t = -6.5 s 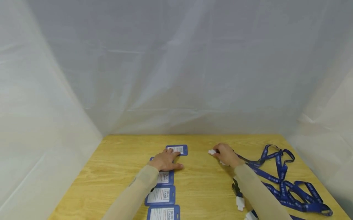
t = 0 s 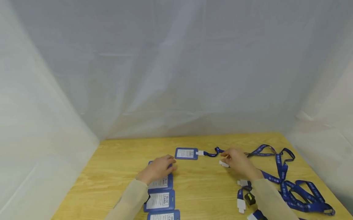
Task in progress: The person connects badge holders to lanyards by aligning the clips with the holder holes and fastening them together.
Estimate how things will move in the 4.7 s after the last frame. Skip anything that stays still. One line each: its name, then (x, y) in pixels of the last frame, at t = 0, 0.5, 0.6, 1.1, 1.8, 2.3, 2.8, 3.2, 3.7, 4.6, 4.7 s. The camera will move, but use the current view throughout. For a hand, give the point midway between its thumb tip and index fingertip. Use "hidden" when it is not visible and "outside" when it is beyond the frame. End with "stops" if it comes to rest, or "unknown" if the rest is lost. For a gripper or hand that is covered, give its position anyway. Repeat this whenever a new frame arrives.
blue badge holder: (160, 167) (160, 166) (160, 167) (160, 166) (165, 166) (168, 166) (170, 166) (173, 167) (176, 167) (179, 168) (179, 168)
blue lanyard with white clip: (272, 178) (272, 179) (272, 178) (272, 178) (272, 178) (271, 178) (269, 177) (269, 177) (268, 176) (264, 174) (264, 174)
left hand: (172, 162) (163, 166) (163, 167) (165, 170) (169, 170) (172, 171) (174, 171) (176, 172) (179, 172) unknown
right hand: (215, 157) (217, 162) (217, 162) (217, 163) (215, 163) (213, 162) (211, 162) (211, 162) (209, 163) (204, 164) (204, 164)

